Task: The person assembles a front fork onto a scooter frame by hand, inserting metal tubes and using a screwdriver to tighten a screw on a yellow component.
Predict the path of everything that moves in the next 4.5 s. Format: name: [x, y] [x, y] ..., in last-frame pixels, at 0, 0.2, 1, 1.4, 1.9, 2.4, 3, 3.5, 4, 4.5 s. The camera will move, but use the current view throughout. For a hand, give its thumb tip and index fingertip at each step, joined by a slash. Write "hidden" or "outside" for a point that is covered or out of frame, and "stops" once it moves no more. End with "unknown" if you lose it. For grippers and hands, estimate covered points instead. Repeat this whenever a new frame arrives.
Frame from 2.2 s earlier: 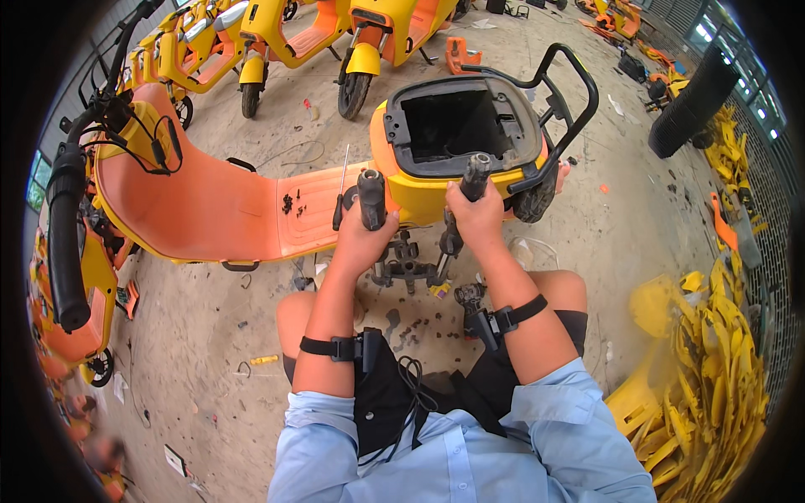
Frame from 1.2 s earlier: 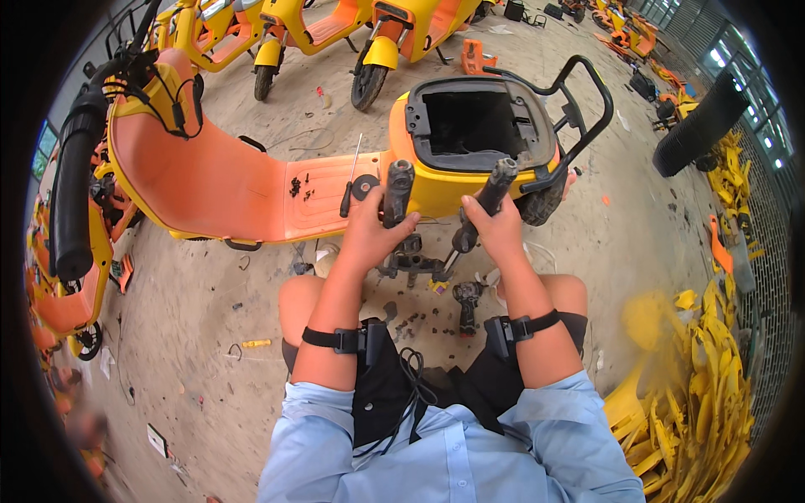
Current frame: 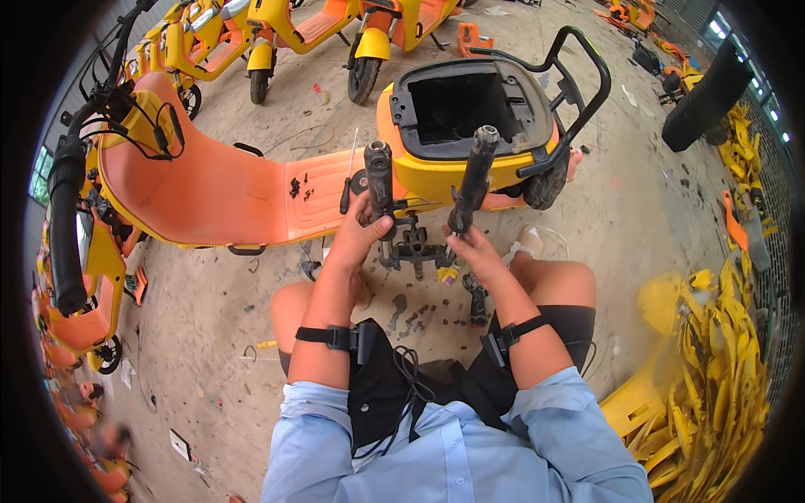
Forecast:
black and chrome scooter front fork: [418, 251] [422, 251] [431, 272] [430, 275] [431, 277] [431, 274] [423, 255] [430, 255] [433, 246] [425, 243]
left hand: [392, 218]/[382, 189] [404, 235]/[401, 216] [400, 208]/[400, 216] [402, 205]/[403, 212] [406, 206]/[405, 214] [409, 208]/[404, 216] [408, 220]/[403, 231] [423, 227]/[417, 233] [416, 220]/[410, 219] [414, 232]/[407, 226]
right hand: [456, 233]/[448, 225] [450, 237]/[450, 230] [466, 210]/[461, 218] [467, 208]/[463, 220] [467, 209]/[461, 219] [462, 213]/[461, 220] [449, 223]/[456, 228] [453, 227]/[458, 237] [461, 221]/[467, 229] [445, 246]/[453, 238]

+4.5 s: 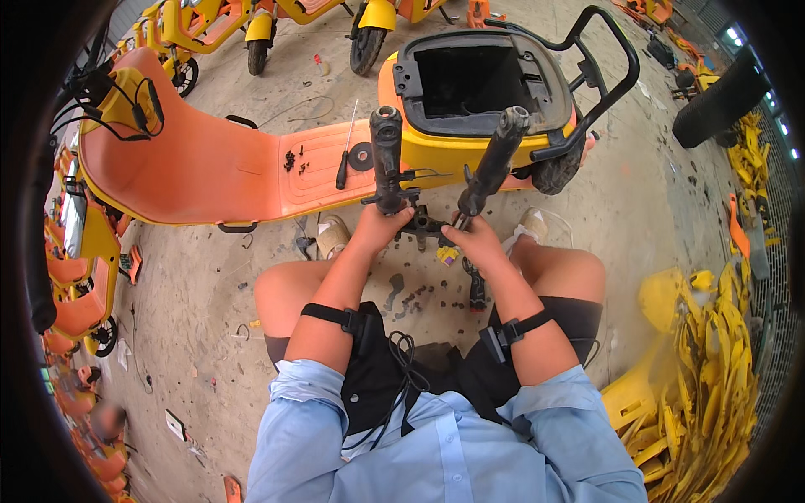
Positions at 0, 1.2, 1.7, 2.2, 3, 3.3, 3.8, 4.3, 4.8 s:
black and chrome scooter front fork: [424, 225] [434, 231] [434, 234] [432, 226] [433, 228] [435, 229] [434, 234] [429, 239] [397, 222]
left hand: [412, 213]/[405, 206] [416, 194]/[410, 187] [422, 203]/[414, 198] [421, 221]/[411, 209] [421, 216]/[413, 213] [424, 217]/[415, 219] [420, 228]/[411, 226] [419, 220]/[410, 230] [365, 199]/[368, 218]
right hand: [445, 229]/[454, 220] [467, 196]/[472, 207] [467, 205]/[473, 208] [456, 221]/[463, 216] [453, 218]/[462, 223] [457, 219]/[464, 224] [455, 232]/[460, 235] [448, 230]/[451, 235] [424, 202]/[442, 201]

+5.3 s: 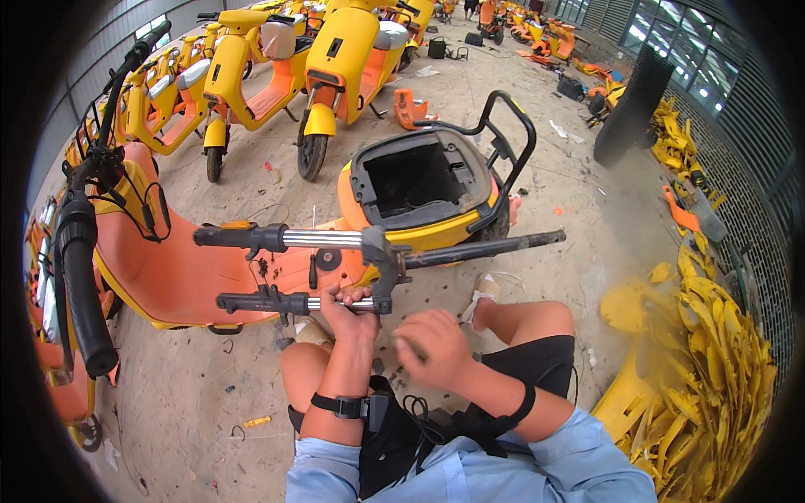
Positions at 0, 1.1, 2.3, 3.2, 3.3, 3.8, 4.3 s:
black and chrome scooter front fork: [380, 268] [426, 319] [416, 320] [403, 319] [404, 319] [407, 309] [415, 313]
left hand: [337, 283]/[338, 298] [328, 291]/[326, 303] [363, 302]/[354, 304] [364, 294]/[354, 294] [362, 294]/[353, 294] [367, 300]/[360, 294] [390, 331]/[391, 308]
right hand: [398, 344]/[399, 316] [409, 294]/[420, 296] [405, 298]/[413, 303] [400, 294]/[405, 289] [396, 301]/[399, 293] [400, 297]/[401, 286] [441, 288]/[436, 289]

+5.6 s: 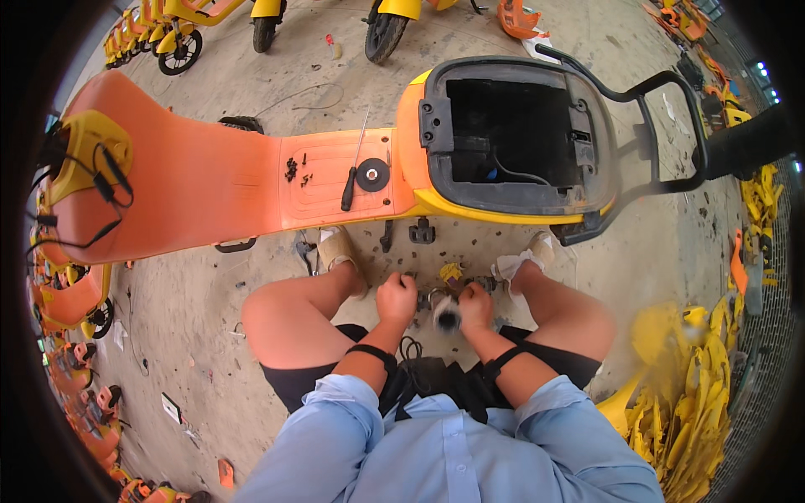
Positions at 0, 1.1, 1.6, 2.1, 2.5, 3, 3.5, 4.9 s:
black and chrome scooter front fork: [439, 302] [431, 312] [434, 310] [427, 317] [429, 315] [430, 315] [424, 292] [438, 280]
left hand: [406, 275]/[403, 286] [402, 290]/[402, 296] [404, 289]/[404, 296] [397, 295]/[399, 302] [398, 293]/[400, 300] [398, 292]/[402, 299] [400, 278]/[396, 275] [394, 271]/[405, 263]
right hand: [468, 284]/[465, 288] [463, 303]/[460, 307] [464, 302]/[462, 305] [456, 309]/[454, 313] [460, 306]/[457, 308] [459, 305]/[457, 310] [460, 285]/[459, 283] [453, 303]/[472, 273]

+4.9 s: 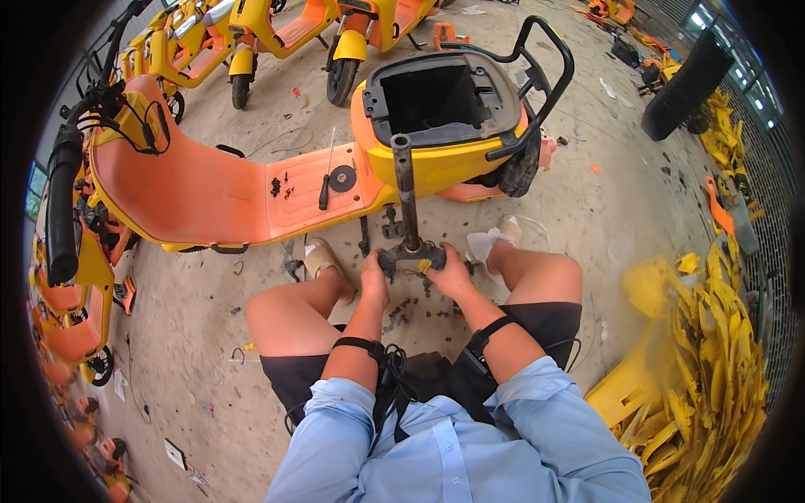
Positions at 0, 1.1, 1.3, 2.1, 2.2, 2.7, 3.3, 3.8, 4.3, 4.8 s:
black and chrome scooter front fork: [413, 255] [415, 252] [415, 251] [414, 253] [414, 255] [420, 253] [445, 258] [446, 263] stops
left hand: [371, 253]/[381, 249] [405, 263]/[382, 249] [403, 267]/[381, 248] [400, 269]/[381, 247] [400, 270]/[382, 250] [402, 270]/[391, 252] [423, 273]/[420, 257] [428, 286]/[424, 275] stops
right hand: [429, 271]/[442, 243] [431, 265]/[446, 243] [431, 264]/[447, 246] [432, 265]/[450, 249] [433, 265]/[452, 249] [438, 267]/[458, 254] [461, 269]/[480, 255] [460, 268]/[477, 253] [460, 268]/[479, 246] [463, 264]/[482, 240]

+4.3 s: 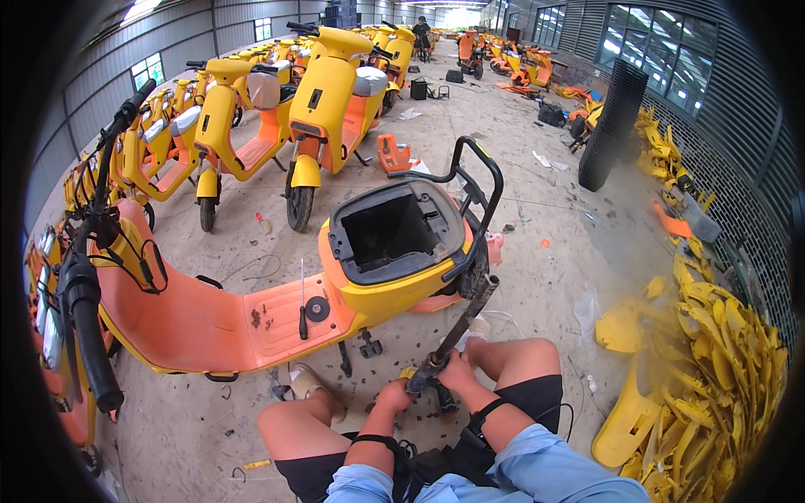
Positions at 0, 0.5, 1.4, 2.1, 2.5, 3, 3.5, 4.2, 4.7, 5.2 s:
black and chrome scooter front fork: [428, 371] [428, 370] [433, 361] [435, 353] [439, 354] [448, 354] [450, 355] [445, 361] [447, 351] [444, 341]
left hand: [416, 394]/[410, 386] [416, 395]/[409, 386] [425, 394]/[415, 386] [427, 391]/[421, 379] [427, 393]/[424, 379] [431, 393]/[428, 376] [432, 393]/[430, 375] [430, 401]/[424, 391] [427, 390]/[420, 379] [407, 378]/[401, 366]
right hand: [439, 372]/[452, 349] [440, 368]/[453, 343] [435, 360]/[443, 357] [422, 358]/[431, 361] [425, 358]/[431, 361] [427, 362]/[432, 367] [430, 362]/[434, 367] [429, 368]/[433, 372] [431, 360]/[434, 363] [436, 344]/[432, 349]

